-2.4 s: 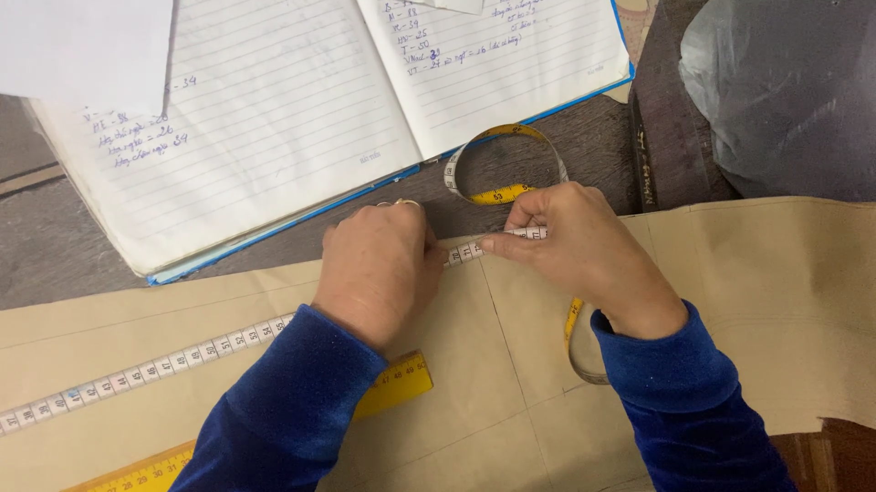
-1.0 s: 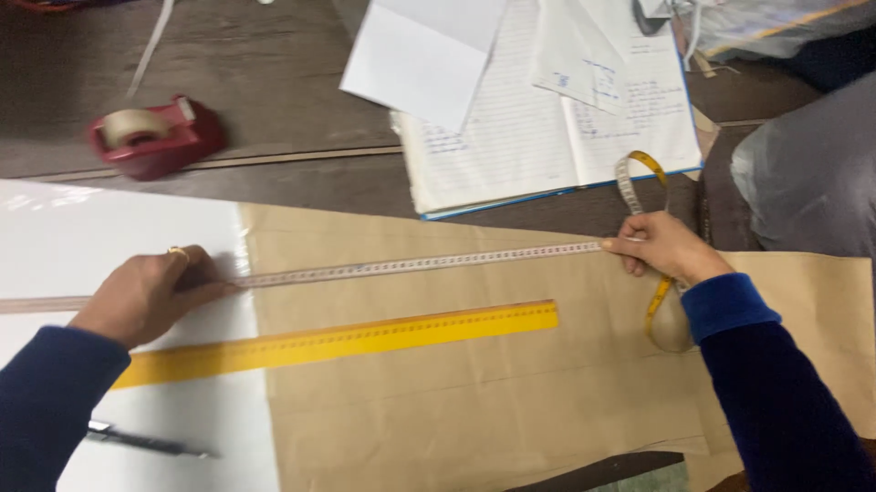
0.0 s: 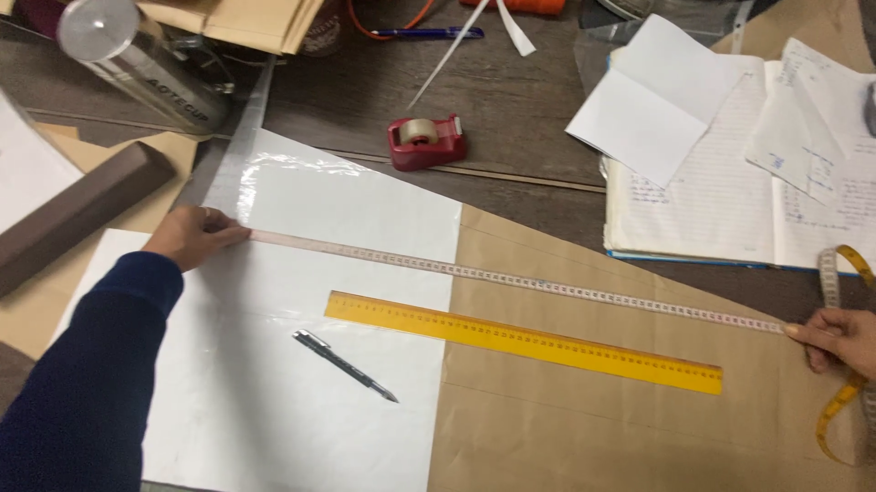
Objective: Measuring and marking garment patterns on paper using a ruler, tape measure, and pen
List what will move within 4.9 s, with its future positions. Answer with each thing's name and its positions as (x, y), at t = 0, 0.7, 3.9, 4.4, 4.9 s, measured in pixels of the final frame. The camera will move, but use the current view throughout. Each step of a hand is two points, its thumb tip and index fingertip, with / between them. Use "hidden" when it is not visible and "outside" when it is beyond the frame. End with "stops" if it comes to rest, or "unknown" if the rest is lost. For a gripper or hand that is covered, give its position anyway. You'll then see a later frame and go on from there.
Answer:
white and yellow tape measure: (575, 291) (658, 304) (712, 299) (683, 303) (550, 288)
left hand: (248, 233)/(237, 240) (656, 349)/(672, 303) unknown
right hand: (783, 325)/(808, 347) (788, 329)/(805, 340) (788, 309)/(802, 322) (774, 316)/(789, 327) (714, 303)/(733, 300)

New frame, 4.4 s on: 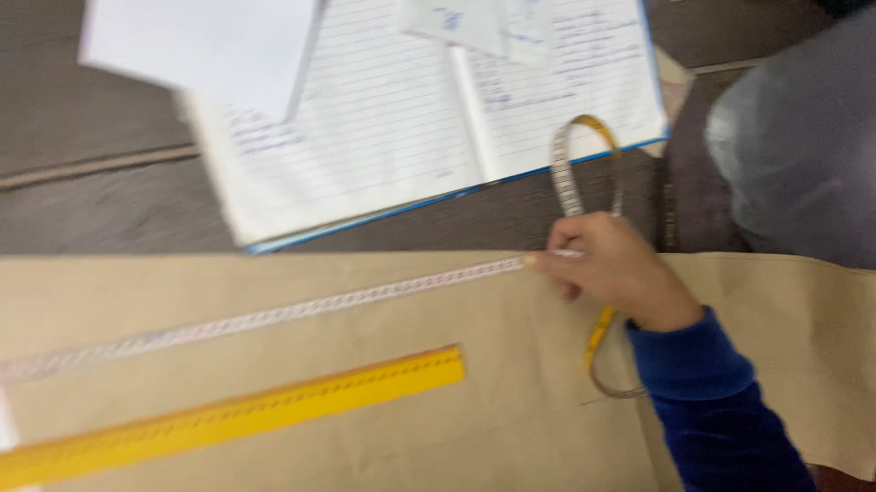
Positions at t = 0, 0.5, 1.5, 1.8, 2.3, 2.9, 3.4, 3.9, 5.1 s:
white and yellow tape measure: (424, 282) (191, 361) outside outside outside outside outside outside outside
long yellow ruler: (212, 426) (212, 426) (212, 426) (212, 426) (212, 426) (212, 426) (212, 426) (214, 392) (223, 333)
black pen: hidden outside outside outside outside outside outside outside (35, 485)
right hand: (529, 263)/(549, 270) (428, 295)/(451, 280) outside outside outside outside outside outside outside

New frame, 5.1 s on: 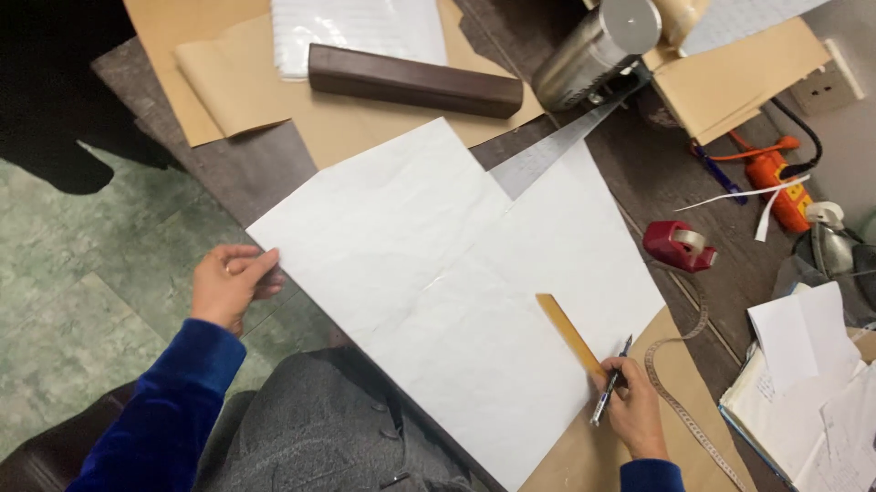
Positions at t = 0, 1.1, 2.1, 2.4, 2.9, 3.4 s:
long yellow ruler: (591, 365) (497, 286) (465, 275) (468, 272) (476, 268) (476, 269)
black pen: (610, 381) (622, 206) (581, 192) stops
left hand: (276, 253)/(256, 252) (417, 360)/(394, 332) (374, 372)/(367, 349) (373, 372)/(368, 346) (366, 368)/(361, 340) (368, 369)/(362, 336)
right hand: (597, 379)/(602, 369) (610, 190)/(607, 181) (570, 183)/(581, 163) stops

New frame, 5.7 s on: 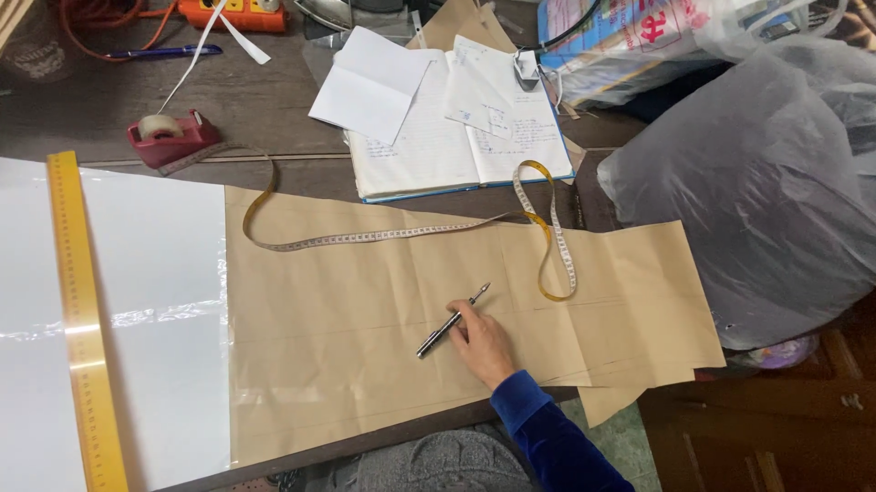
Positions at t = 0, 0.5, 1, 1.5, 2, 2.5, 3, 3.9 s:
long yellow ruler: hidden (101, 346) (121, 341) (308, 398) (264, 455) (300, 400) (341, 394) (320, 383)
black pen: (453, 320) (418, 322) (416, 323) (401, 303) (423, 295) (343, 320) (353, 312) (353, 312)
right hand: (453, 331)/(448, 309) (424, 331)/(422, 317) (423, 326)/(420, 315) (433, 312)/(434, 304) (436, 300)/(445, 299) (362, 324)/(372, 323) (433, 278)/(435, 283) (371, 276)/(370, 267)

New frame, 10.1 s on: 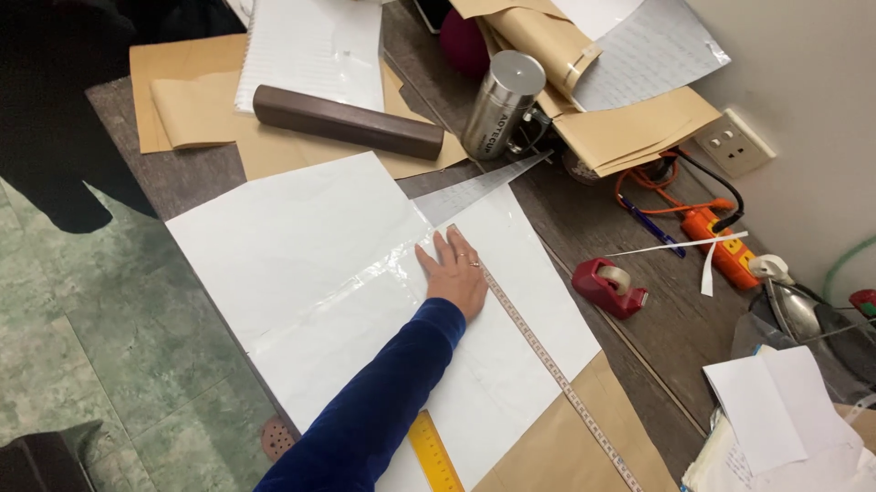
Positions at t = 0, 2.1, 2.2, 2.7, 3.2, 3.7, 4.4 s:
white and yellow tape measure: (568, 391) hidden (601, 426) outside outside outside outside
long yellow ruler: (441, 465) (441, 465) outside outside outside (191, 463) (399, 359)
left hand: (479, 277)/(462, 243) (502, 460)/(507, 422) outside outside outside outside outside/(295, 436)

